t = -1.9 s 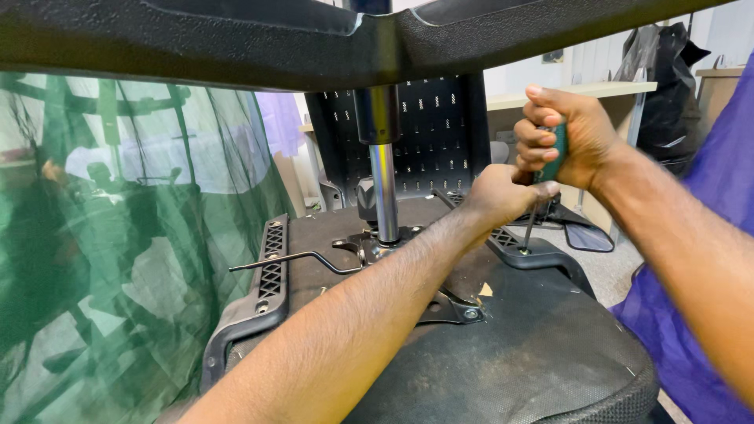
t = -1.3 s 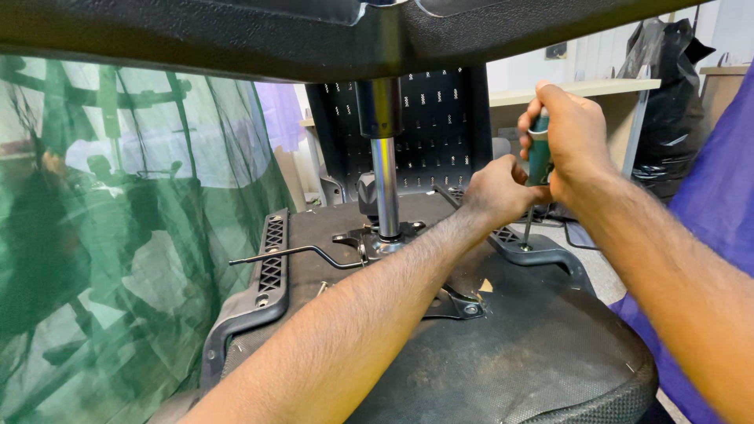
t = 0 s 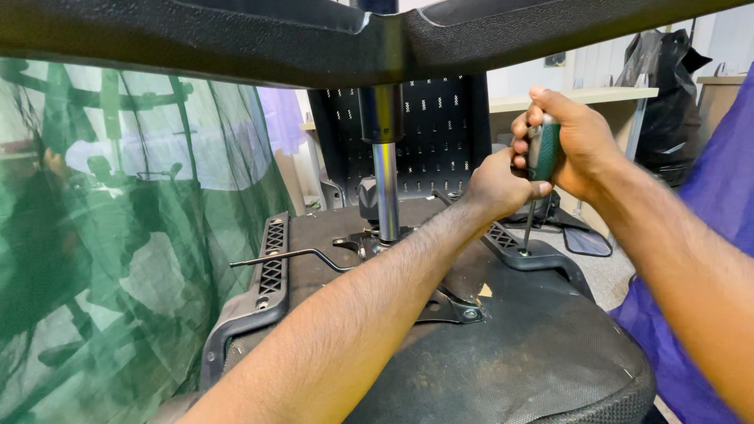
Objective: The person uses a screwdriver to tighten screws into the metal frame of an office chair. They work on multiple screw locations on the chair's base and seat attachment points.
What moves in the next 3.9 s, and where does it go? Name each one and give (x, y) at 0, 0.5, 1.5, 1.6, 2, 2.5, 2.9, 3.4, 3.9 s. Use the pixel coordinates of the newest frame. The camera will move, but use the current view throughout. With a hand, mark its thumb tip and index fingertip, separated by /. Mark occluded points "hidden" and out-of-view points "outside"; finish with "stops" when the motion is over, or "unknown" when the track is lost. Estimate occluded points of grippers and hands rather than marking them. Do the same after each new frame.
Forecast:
left hand: (552, 191)/(536, 169) (561, 197)/(552, 178) (563, 164)/(553, 158) (562, 164)/(551, 158) (564, 168)/(528, 164) (565, 157)/(532, 147) (566, 149)/(546, 152) (564, 164)/(521, 147) (546, 150)/(535, 132)
right hand: (541, 94)/(541, 124) (536, 78)/(540, 127) (557, 68)/(569, 122) (553, 85)/(543, 126) (534, 114)/(540, 103) (546, 105)/(531, 105) (542, 115)/(529, 106) (529, 130)/(538, 109) (556, 110)/(530, 106)

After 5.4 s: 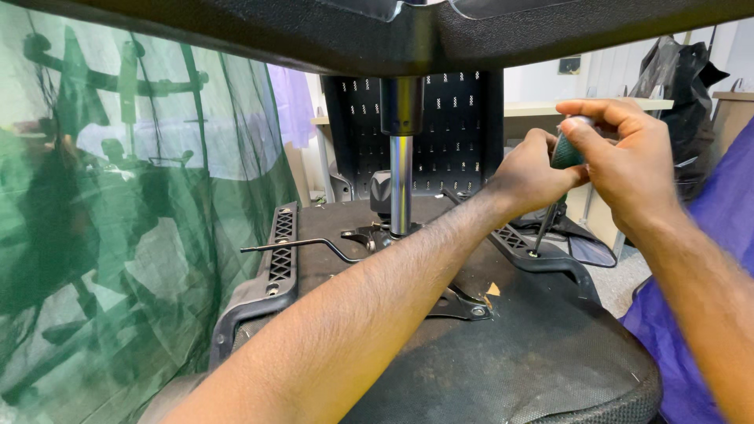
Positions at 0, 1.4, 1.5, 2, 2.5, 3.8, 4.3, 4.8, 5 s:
green-handled screwdriver: (558, 181) (559, 188) (558, 191) (550, 189) (549, 189) (555, 185) (559, 187) (538, 184) (544, 185)
left hand: (589, 174)/(553, 151) (581, 170)/(550, 145) (582, 174)/(547, 155) (567, 176)/(557, 162) (576, 183)/(535, 164) (567, 193)/(530, 168) unknown
right hand: (568, 123)/(560, 111) (544, 133)/(571, 122) (547, 136)/(568, 124) (580, 125)/(557, 119) (542, 132)/(552, 125) (542, 142)/(562, 111) (536, 151)/(577, 116) (533, 145)/(544, 114) (547, 144)/(548, 113)

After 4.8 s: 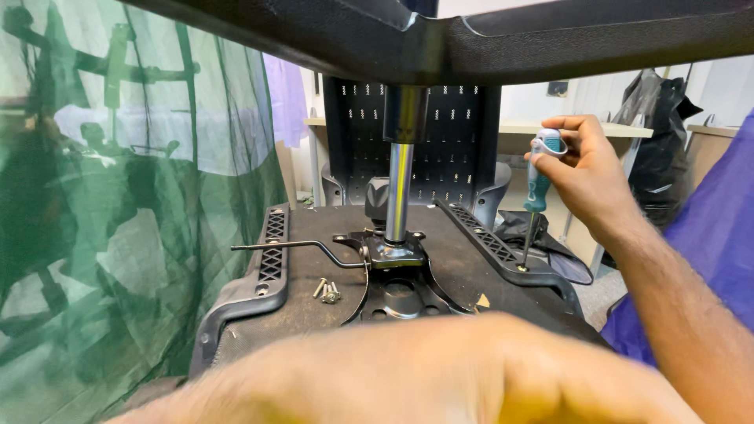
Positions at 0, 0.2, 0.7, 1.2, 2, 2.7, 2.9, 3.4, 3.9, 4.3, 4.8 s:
green-handled screwdriver: (537, 194) (543, 196) (560, 201) (568, 200) (552, 196) (547, 197) (552, 200) stops
right hand: (534, 156)/(545, 127) (548, 156)/(549, 126) (569, 152)/(582, 129) (573, 150)/(603, 128) (540, 153)/(579, 126) (539, 150)/(568, 127) (542, 149)/(575, 128) (586, 134)/(564, 126) (572, 141)/(571, 129) (568, 139)/(563, 128) (577, 140)/(571, 124)

